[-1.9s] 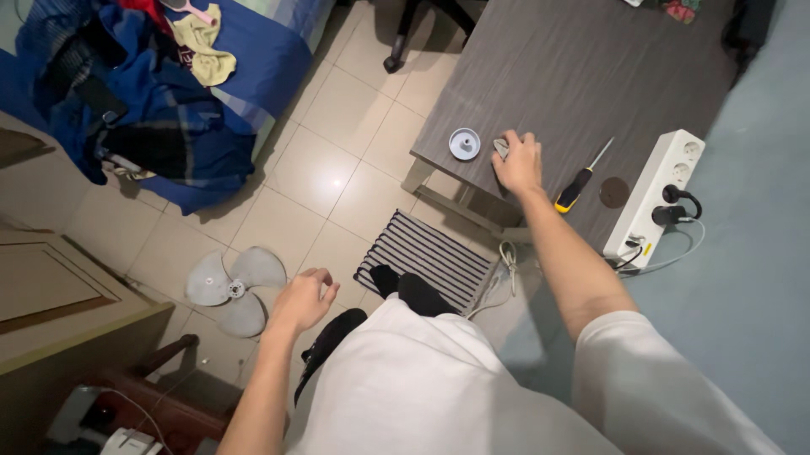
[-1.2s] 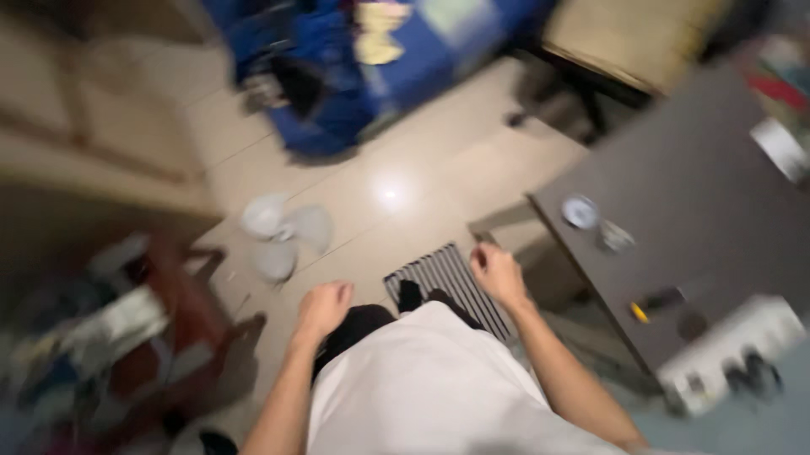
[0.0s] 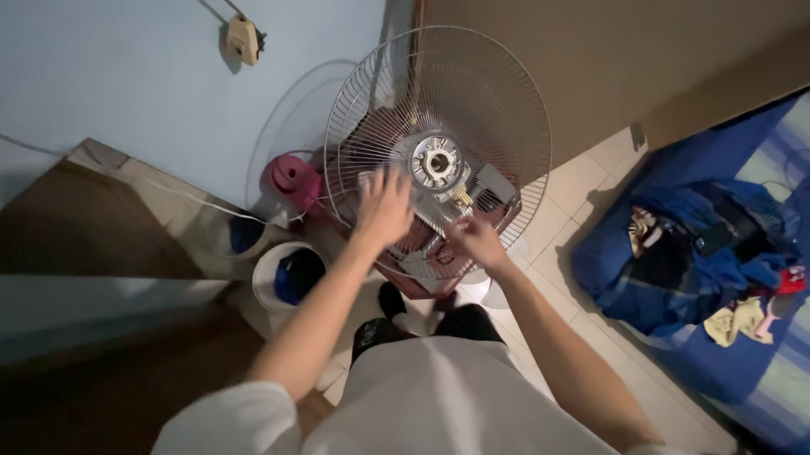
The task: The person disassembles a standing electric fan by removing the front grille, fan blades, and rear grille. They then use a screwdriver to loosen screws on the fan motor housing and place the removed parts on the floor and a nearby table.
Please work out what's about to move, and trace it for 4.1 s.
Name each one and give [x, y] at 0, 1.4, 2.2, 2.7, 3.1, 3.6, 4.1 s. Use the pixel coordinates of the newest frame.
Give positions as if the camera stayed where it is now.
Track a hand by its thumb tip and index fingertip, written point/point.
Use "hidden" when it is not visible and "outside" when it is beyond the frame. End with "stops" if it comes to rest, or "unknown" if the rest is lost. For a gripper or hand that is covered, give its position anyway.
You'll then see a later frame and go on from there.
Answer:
white plastic locking ring: [439, 163] [441, 168] [439, 165] [434, 162] [426, 160] [433, 157] [422, 156]
left hand: [412, 209]/[406, 173] [340, 149]/[346, 145] [337, 151]/[344, 149] [318, 147]/[327, 147] stops
right hand: [450, 229]/[451, 229] [438, 187]/[437, 151] [447, 188]/[428, 169] [420, 166]/[450, 151] [405, 163]/[439, 147] [412, 166]/[439, 146] [410, 174]/[426, 139]

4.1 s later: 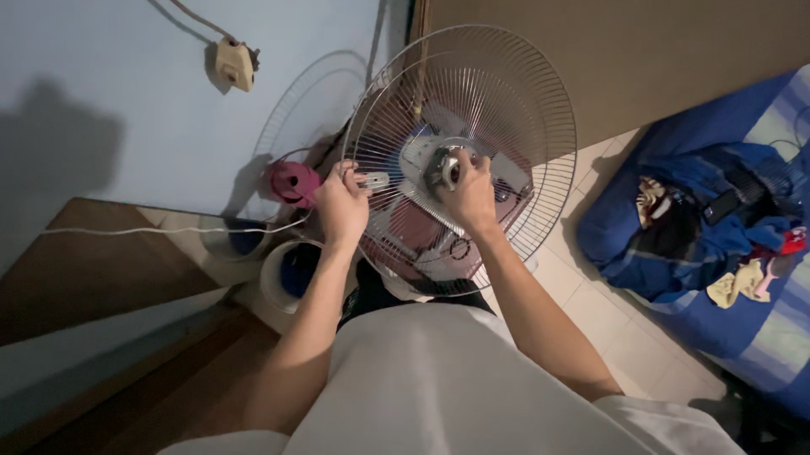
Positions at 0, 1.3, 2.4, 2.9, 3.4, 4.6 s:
right hand: [440, 190]/[455, 153] [447, 186]/[453, 153] [449, 162]/[467, 155] [437, 174]/[473, 154] [438, 170]/[476, 161] [441, 173]/[465, 148]

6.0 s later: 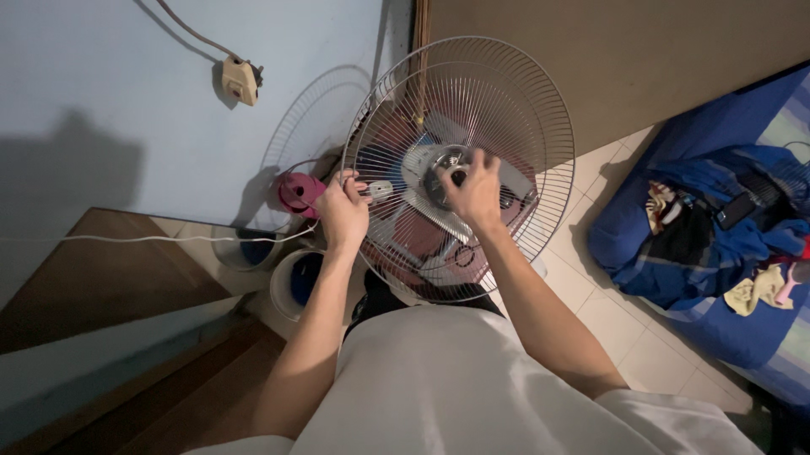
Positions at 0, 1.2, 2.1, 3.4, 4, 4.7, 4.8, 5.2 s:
right hand: [441, 172]/[470, 156] [444, 185]/[463, 159] [444, 181]/[467, 161] [446, 193]/[467, 161] [460, 200]/[448, 169] [446, 204]/[459, 163] [455, 207]/[453, 164] [467, 214]/[447, 176]

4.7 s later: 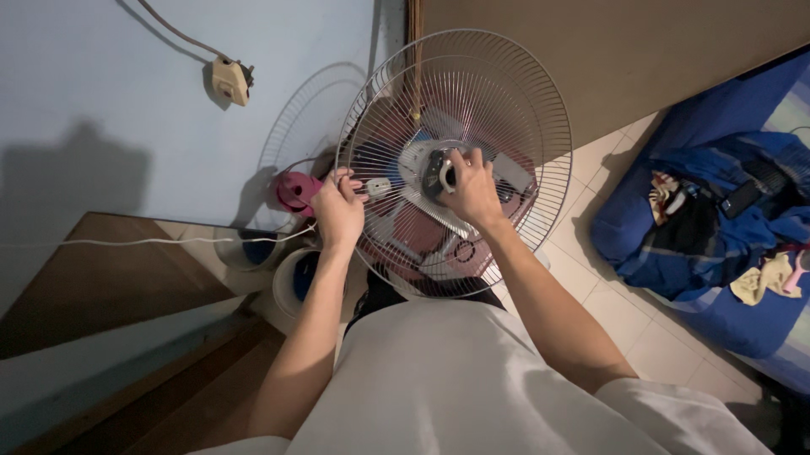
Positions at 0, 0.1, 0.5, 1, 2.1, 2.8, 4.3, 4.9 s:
white plastic locking ring: [449, 176] [450, 176] [453, 169] [447, 175] [428, 177] [412, 171] stops
left hand: [346, 176]/[352, 170] [346, 176]/[352, 170] [346, 175]/[352, 170] [344, 177]/[349, 173] [312, 173]/[290, 162] [389, 179]/[418, 152] [416, 201]/[433, 148] [423, 195]/[417, 152]
right hand: [440, 198]/[451, 155] [449, 200]/[446, 156] [462, 207]/[440, 169] [442, 192]/[451, 158] [418, 204]/[439, 159] [527, 207]/[547, 198] [524, 215]/[523, 215] [524, 217]/[523, 217]

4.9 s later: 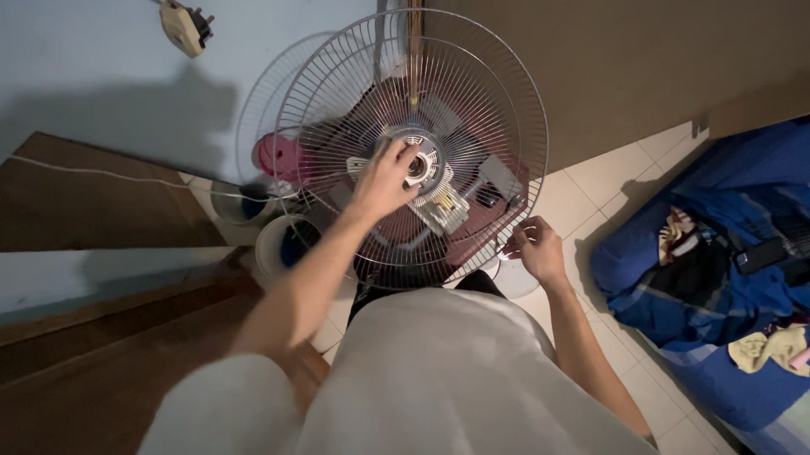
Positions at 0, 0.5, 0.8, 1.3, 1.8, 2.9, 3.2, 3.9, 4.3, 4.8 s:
white plastic locking ring: [415, 166] [417, 164] [418, 166] [416, 165] [413, 172] [465, 296] outside outside outside outside
left hand: [417, 189]/[417, 145] [424, 194]/[414, 140] [404, 166]/[436, 158] [414, 188]/[422, 145] [419, 197]/[405, 155] [435, 318]/[441, 255] [509, 390]/[514, 379] outside outside outside
right hand: [517, 228]/[517, 228] [516, 228]/[516, 228] [517, 230]/[517, 230] [518, 229]/[517, 228] [536, 221]/[549, 218] [481, 306]/[477, 306] outside outside outside outside

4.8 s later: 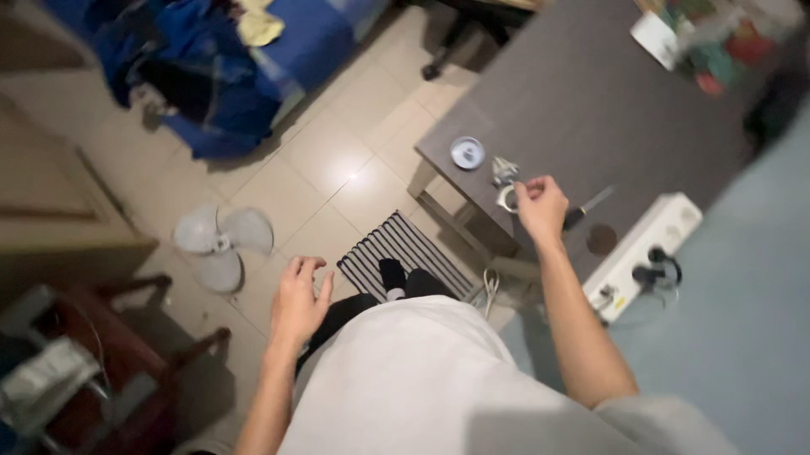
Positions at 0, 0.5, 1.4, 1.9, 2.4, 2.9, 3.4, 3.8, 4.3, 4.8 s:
round wire rear fan grille: outside outside outside outside outside outside outside outside [174, 266] [302, 216]
left hand: [329, 274]/[323, 266] [214, 401]/[214, 395] outside outside outside outside outside outside [61, 391]/[63, 363] [251, 289]/[260, 292]
right hand: [518, 184]/[532, 185] [293, 294]/[294, 298] [96, 401]/[103, 398] outside outside outside outside [140, 277]/[143, 278] [341, 220]/[335, 226] [385, 171]/[382, 181]

